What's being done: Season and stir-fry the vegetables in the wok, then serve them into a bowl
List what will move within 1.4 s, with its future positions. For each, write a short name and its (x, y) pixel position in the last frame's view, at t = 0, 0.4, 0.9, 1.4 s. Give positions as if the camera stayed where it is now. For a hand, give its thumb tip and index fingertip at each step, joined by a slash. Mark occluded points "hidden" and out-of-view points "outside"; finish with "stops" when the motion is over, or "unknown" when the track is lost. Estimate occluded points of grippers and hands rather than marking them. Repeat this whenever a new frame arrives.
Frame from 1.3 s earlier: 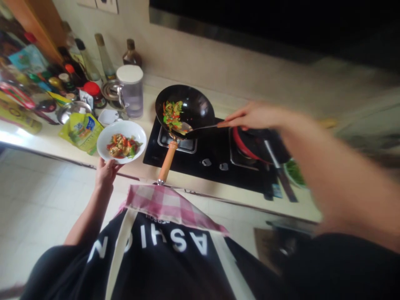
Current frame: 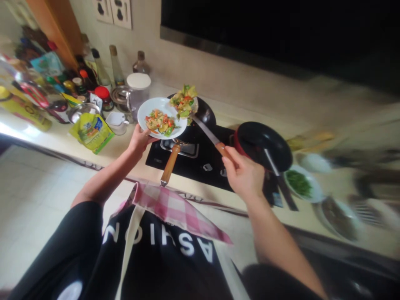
white bowl: (162, 118) (163, 120) (147, 131) (127, 152)
stir-fried vegetables: (184, 102) (166, 121) (149, 133) (128, 152)
left hand: (155, 127)/(148, 121) (156, 130)/(148, 122) (140, 145)/(134, 137) (123, 166)/(117, 159)

